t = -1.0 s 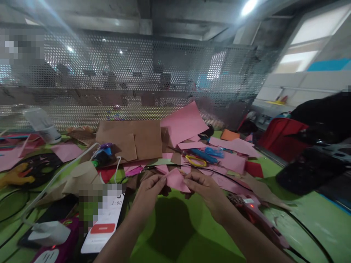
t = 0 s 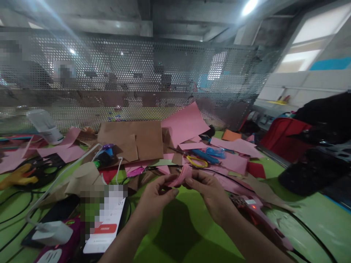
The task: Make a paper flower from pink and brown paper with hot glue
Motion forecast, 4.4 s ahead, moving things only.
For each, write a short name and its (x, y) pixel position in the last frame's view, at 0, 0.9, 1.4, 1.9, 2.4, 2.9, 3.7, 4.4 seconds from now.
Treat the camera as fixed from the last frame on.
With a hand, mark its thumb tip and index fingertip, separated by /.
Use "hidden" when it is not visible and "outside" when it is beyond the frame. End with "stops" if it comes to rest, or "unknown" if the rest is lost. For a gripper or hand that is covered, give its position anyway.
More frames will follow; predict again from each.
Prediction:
folded pink paper flower: (182, 177) (183, 185) (183, 183) (183, 185) (182, 184) (182, 183) (178, 180) (182, 183)
left hand: (181, 188)/(178, 175) (178, 184)/(174, 185) (176, 183)/(174, 184) (177, 184)/(176, 184) (177, 185)/(177, 184) (176, 185)/(176, 183) (175, 183)/(173, 181) (178, 189)/(178, 185)
right hand: (185, 178)/(183, 178) (188, 175)/(191, 182) (186, 176)/(187, 182) (187, 176)/(188, 182) (185, 178)/(185, 179) (187, 175)/(187, 179) (182, 181)/(188, 186) (183, 181)/(184, 182)

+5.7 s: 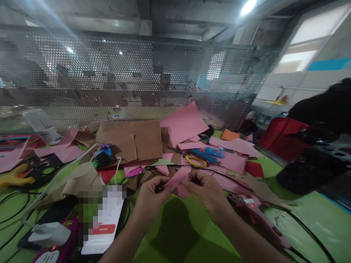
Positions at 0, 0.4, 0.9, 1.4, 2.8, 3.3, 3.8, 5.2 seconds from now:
folded pink paper flower: (180, 181) (183, 183) (185, 187) (176, 178) (182, 183) (182, 183) (181, 181) (185, 187)
left hand: (176, 186)/(176, 182) (178, 191)/(180, 187) (178, 192)/(181, 189) (170, 181)/(169, 178) (177, 186)/(180, 186) (173, 182)/(176, 182) (172, 182)/(174, 182) (177, 188)/(180, 188)
right hand: (182, 180)/(186, 182) (184, 177)/(188, 184) (186, 176)/(186, 182) (179, 181)/(186, 187) (185, 176)/(187, 181) (185, 174)/(188, 183) (183, 175)/(189, 186) (186, 177)/(187, 181)

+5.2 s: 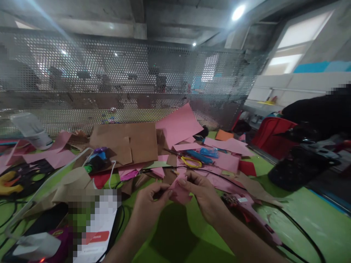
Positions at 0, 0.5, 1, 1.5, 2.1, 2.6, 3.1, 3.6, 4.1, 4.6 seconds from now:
folded pink paper flower: (179, 188) (175, 183) (174, 183) (174, 181) (173, 182) (173, 182) (173, 181) stops
left hand: (172, 190)/(175, 190) (168, 185)/(169, 183) (168, 185)/(170, 184) (172, 188)/(165, 177) (170, 187)/(164, 181) (170, 185)/(163, 177) (168, 184)/(160, 182) (172, 189)/(163, 188) (169, 190)/(167, 187) (168, 189)/(166, 187)
right hand: (180, 179)/(182, 182) (176, 183)/(177, 182) (173, 186)/(176, 186) (174, 184)/(177, 189) (171, 185)/(177, 189) (173, 184)/(174, 189) (173, 186)/(173, 184) (174, 186)/(175, 184) (174, 185)/(174, 183) (176, 183)/(175, 183)

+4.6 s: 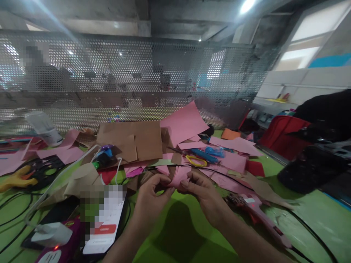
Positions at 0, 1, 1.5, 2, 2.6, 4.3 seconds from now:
folded pink paper flower: (180, 178) (170, 179) (169, 184) (171, 185) (175, 188) (165, 191)
crumpled light brown paper sheet: (74, 184) (74, 184) (74, 184) (74, 184) (74, 184) (55, 192)
left hand: (174, 187)/(172, 185) (173, 182)/(170, 181) (173, 187)/(171, 178) (174, 188)/(172, 181) (174, 196)/(178, 182) (107, 165)/(103, 158)
right hand: (181, 181)/(180, 181) (177, 190)/(178, 172) (173, 192)/(171, 179) (173, 193)/(174, 181) (184, 195)/(173, 183) (176, 191)/(168, 179)

